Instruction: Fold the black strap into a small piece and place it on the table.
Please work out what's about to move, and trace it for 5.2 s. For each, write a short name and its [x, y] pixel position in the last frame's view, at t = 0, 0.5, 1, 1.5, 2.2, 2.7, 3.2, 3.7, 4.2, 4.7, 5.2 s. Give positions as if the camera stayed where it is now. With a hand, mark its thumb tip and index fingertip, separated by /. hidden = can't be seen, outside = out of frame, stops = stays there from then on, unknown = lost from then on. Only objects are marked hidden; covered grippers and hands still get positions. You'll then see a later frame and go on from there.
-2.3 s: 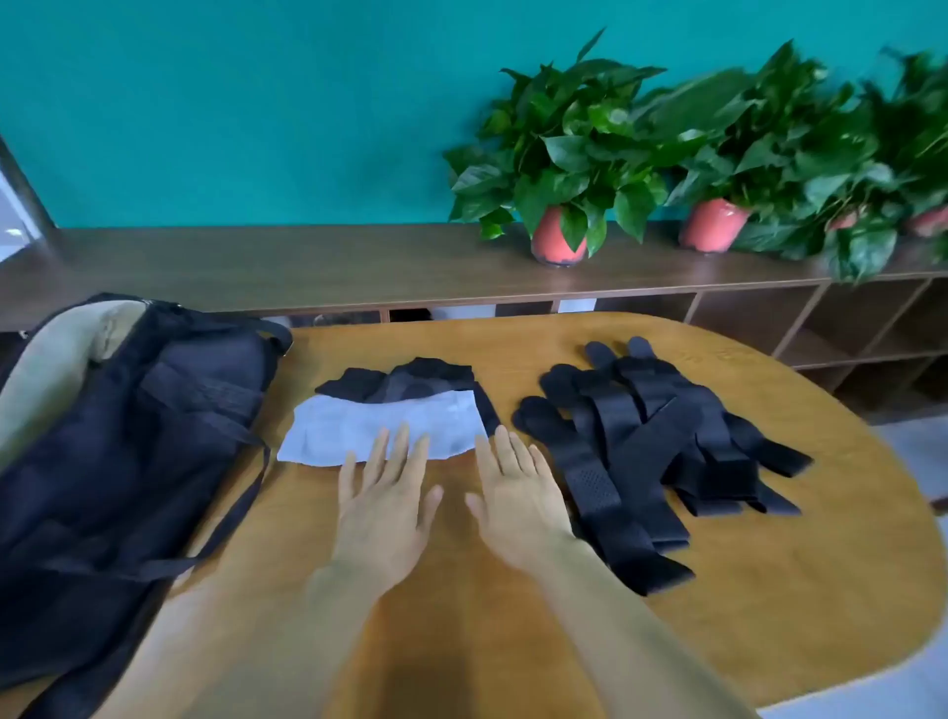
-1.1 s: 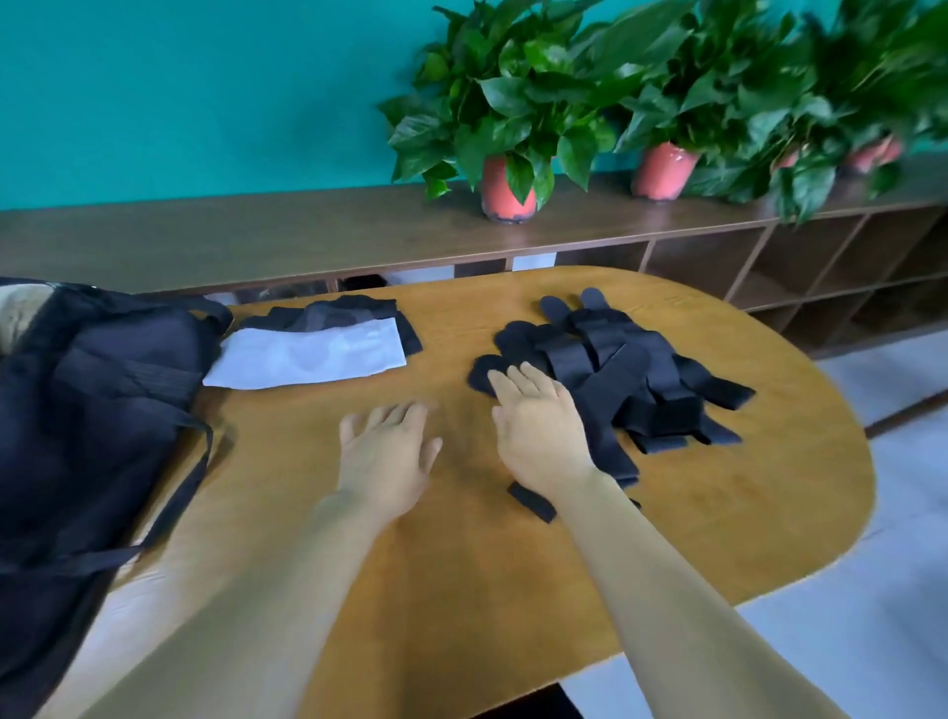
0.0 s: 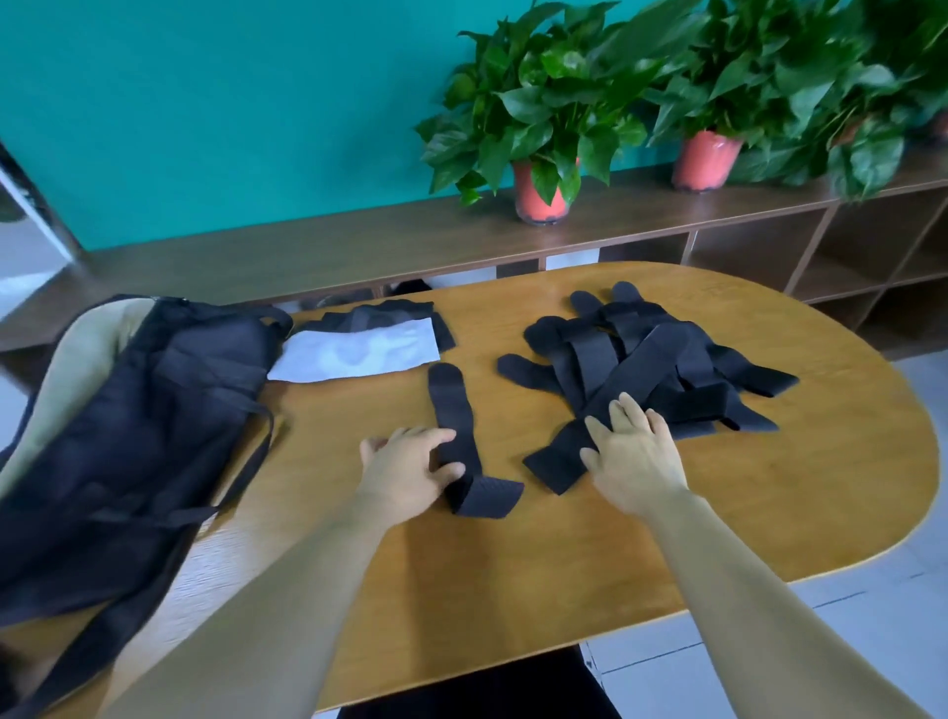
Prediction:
black strap: [459, 445] [408, 485] [398, 525] [380, 520] [356, 535] [356, 523] [362, 513] [366, 512] [360, 521] [363, 497] [361, 499]
left hand: [462, 453]/[455, 424] [417, 493]/[423, 474] [423, 594]/[426, 548] [413, 611]/[416, 565] [355, 620]/[379, 552] [379, 570]/[360, 515] [379, 571]/[385, 534] [389, 572]/[394, 524] [382, 562]/[384, 517] [377, 524]/[368, 487] [386, 544]/[391, 494]
right hand: [585, 438]/[590, 408] [489, 467]/[491, 426] [447, 577]/[431, 544] [415, 483]/[391, 452] [460, 579]/[412, 527] [413, 545]/[418, 504] [414, 552]/[414, 527] [416, 560]/[410, 532] [428, 539]/[434, 547] [420, 507]/[424, 507] [416, 546]/[408, 530]

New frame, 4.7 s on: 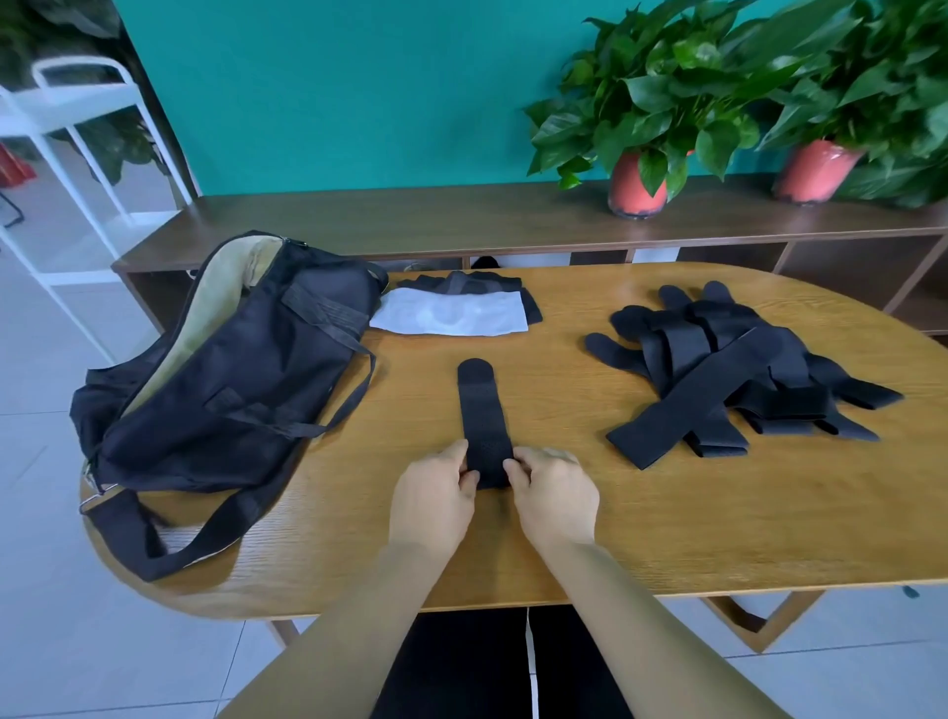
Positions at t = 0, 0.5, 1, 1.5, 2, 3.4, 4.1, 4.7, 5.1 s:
black strap: [483, 427] [484, 429] [487, 441] [487, 438] [484, 442] [477, 453] [345, 470] [338, 472] [338, 472]
left hand: [474, 463]/[465, 429] [480, 482]/[484, 440] [468, 469]/[472, 468] [471, 458]/[463, 428] [480, 483]/[483, 441] [450, 455]/[452, 424] [301, 576]/[344, 517] [420, 464]/[462, 416] [624, 442]/[681, 409]
right hand: [514, 455]/[514, 457] [510, 487]/[498, 474] [507, 464]/[511, 435] [502, 455]/[515, 423] [503, 488]/[504, 468] [509, 433]/[508, 422] [392, 495]/[346, 459] [555, 443]/[521, 389] [714, 478]/[708, 448]

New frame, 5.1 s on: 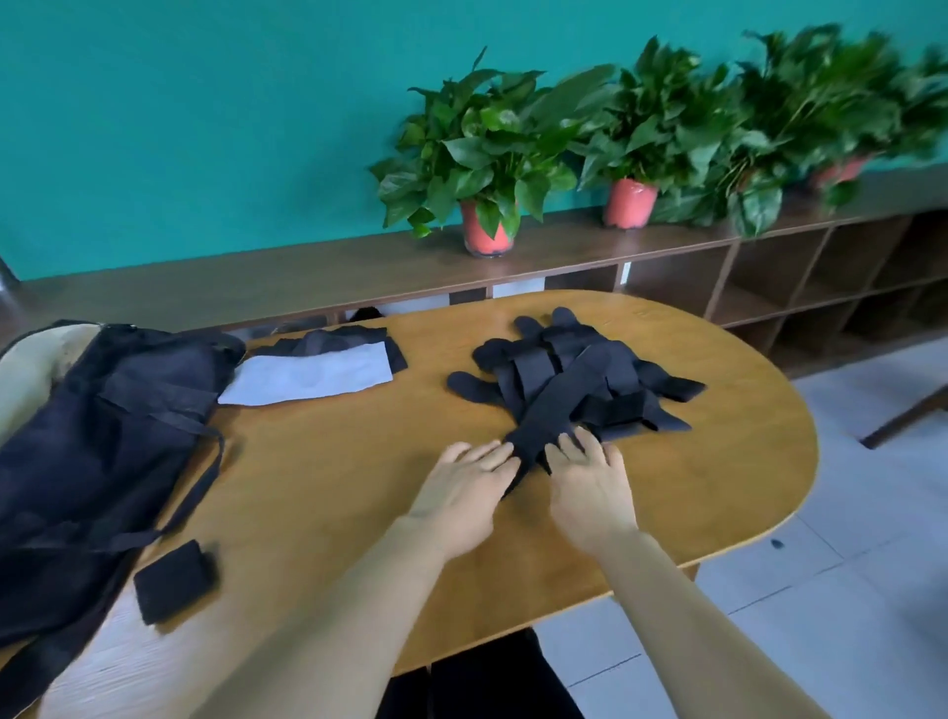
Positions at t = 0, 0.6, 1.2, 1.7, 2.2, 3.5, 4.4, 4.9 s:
black strap: [551, 412] [460, 464] [434, 481] [393, 507] [380, 512] [388, 493] [381, 497] [366, 482]
left hand: [475, 479]/[522, 435] [389, 556]/[440, 520] [417, 561]/[429, 538] [394, 596]/[399, 591] [329, 613]/[366, 566] [376, 563]/[365, 518] [370, 550]/[381, 541] [359, 527]/[356, 527]
right hand: [563, 494]/[557, 466] [558, 484]/[545, 465] [436, 563]/[433, 561] [403, 497]/[396, 479] [401, 476]/[378, 451] [413, 543]/[416, 506] [415, 546]/[400, 521] [395, 510]/[399, 489]

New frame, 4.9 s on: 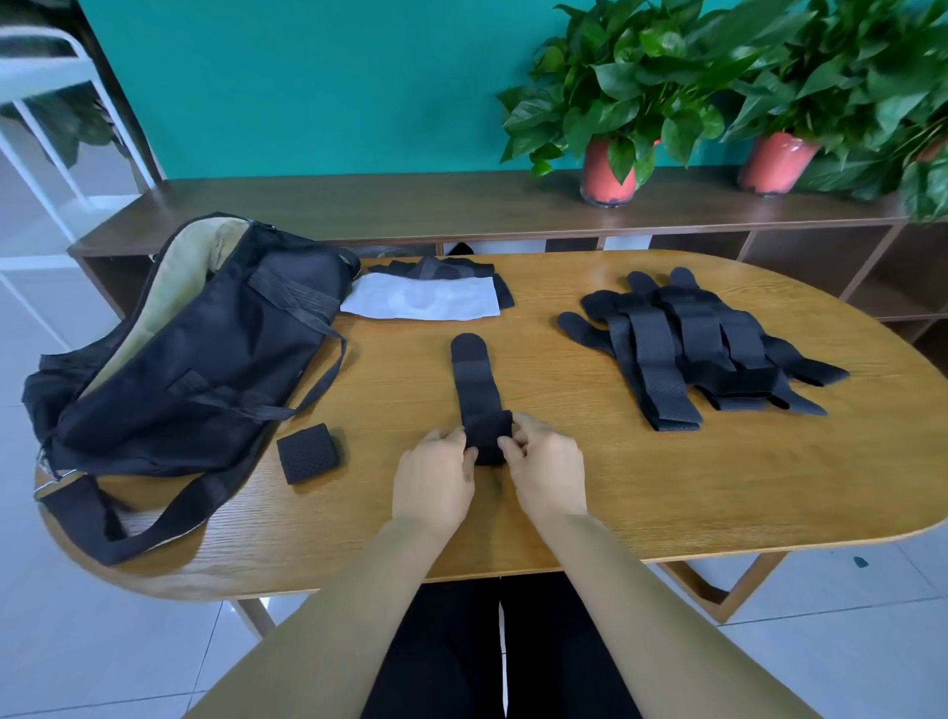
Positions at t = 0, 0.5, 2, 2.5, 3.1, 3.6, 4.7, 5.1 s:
black strap: [308, 454] [308, 454] [308, 454] [308, 454] [308, 454] [286, 449] [284, 462] [284, 462]
black strap: [478, 403] [482, 401] [474, 417] [469, 434] [463, 436] [421, 429] [332, 432] [332, 432]
left hand: [471, 442]/[465, 443] [470, 449]/[481, 414] [470, 452]/[469, 421] [458, 453]/[459, 449] [447, 433]/[443, 425] [342, 465]/[352, 430] [437, 442]/[451, 389] [568, 423]/[589, 382]
right hand: [505, 434]/[508, 416] [504, 446]/[501, 433] [500, 452]/[497, 446] [490, 459]/[489, 450] [489, 429]/[491, 420] [450, 445]/[436, 441] [543, 412]/[525, 381] [682, 414]/[685, 389]

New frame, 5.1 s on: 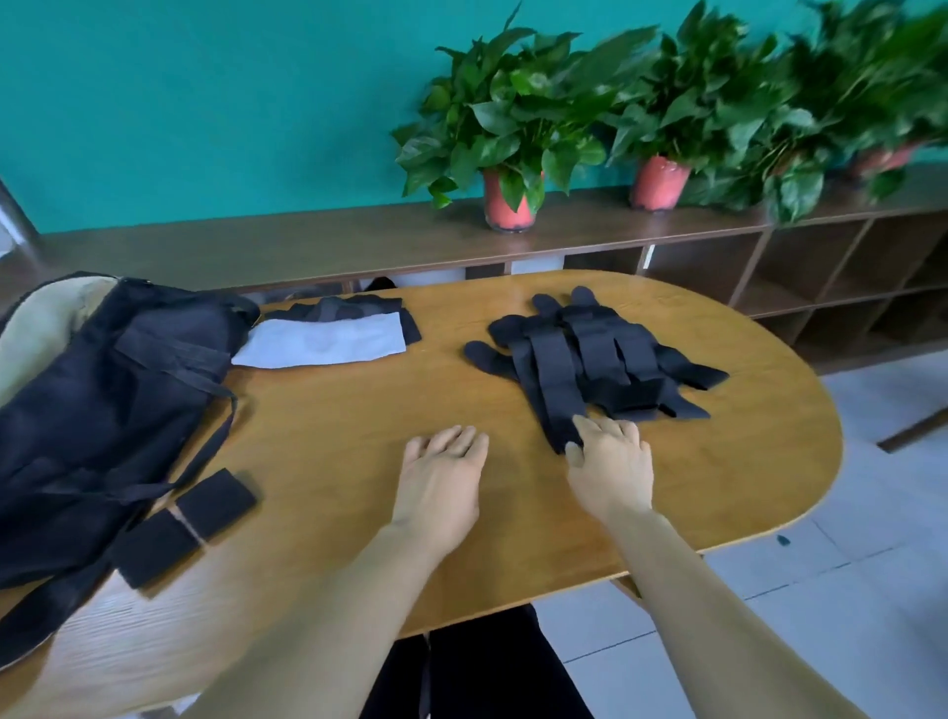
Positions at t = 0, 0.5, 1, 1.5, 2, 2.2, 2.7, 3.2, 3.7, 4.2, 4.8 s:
black strap: [555, 378] [551, 384] [543, 385] [471, 440] [466, 450] [454, 474] [412, 482] [395, 486] [388, 475] [392, 471] [393, 469]
left hand: [466, 460]/[484, 415] [550, 434]/[557, 419] [514, 431]/[532, 424] [411, 557]/[446, 546] [465, 509]/[481, 488] [460, 533]/[469, 506] [417, 553]/[422, 526] [346, 551]/[382, 518] [383, 543]/[368, 470] [379, 535]/[383, 511] [381, 527]/[397, 504]
right hand: [577, 436]/[580, 409] [559, 462]/[569, 421] [566, 446]/[568, 419] [570, 443]/[567, 425] [521, 461]/[506, 446] [474, 494]/[452, 492] [420, 456]/[389, 435] [424, 452]/[383, 425] [415, 522]/[417, 479] [411, 509]/[419, 492] [428, 531]/[410, 502]

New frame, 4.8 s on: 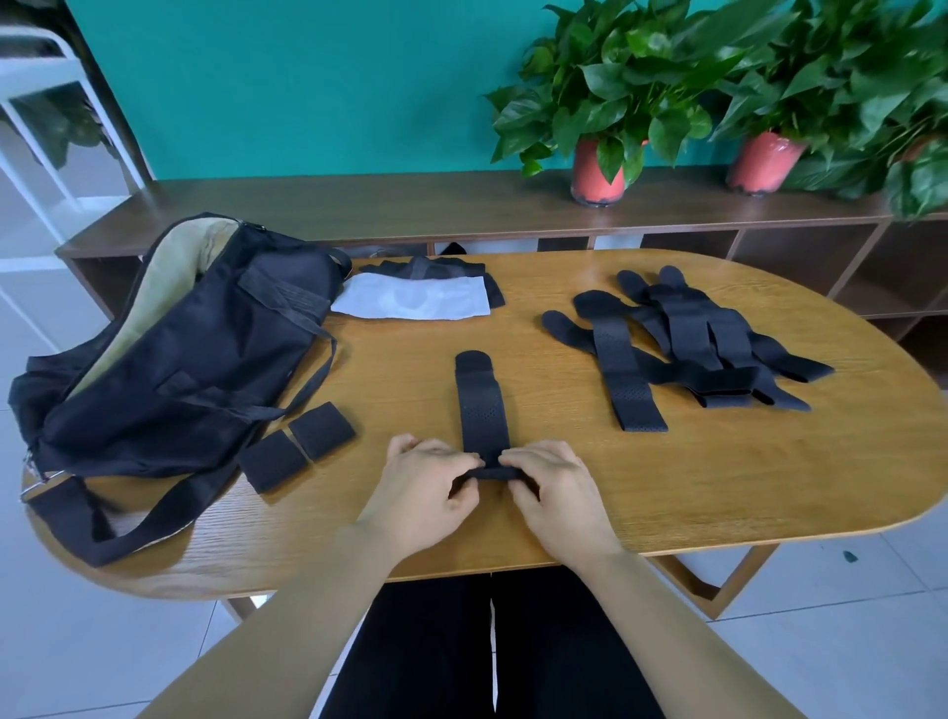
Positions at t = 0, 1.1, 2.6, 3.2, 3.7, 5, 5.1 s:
black strap: [483, 421] [479, 408] [477, 417] [481, 430] [475, 425] [343, 398] [346, 396]
left hand: [476, 471]/[487, 453] [465, 437]/[454, 402] [458, 424]/[449, 452] [465, 462]/[476, 425] [459, 433]/[443, 456] [319, 439]/[344, 386] [327, 437]/[353, 385]
right hand: [516, 481]/[500, 453] [493, 451]/[501, 426] [497, 430]/[501, 440] [495, 469]/[488, 434] [503, 427]/[498, 425] [383, 422]/[356, 383] [399, 419]/[366, 374]

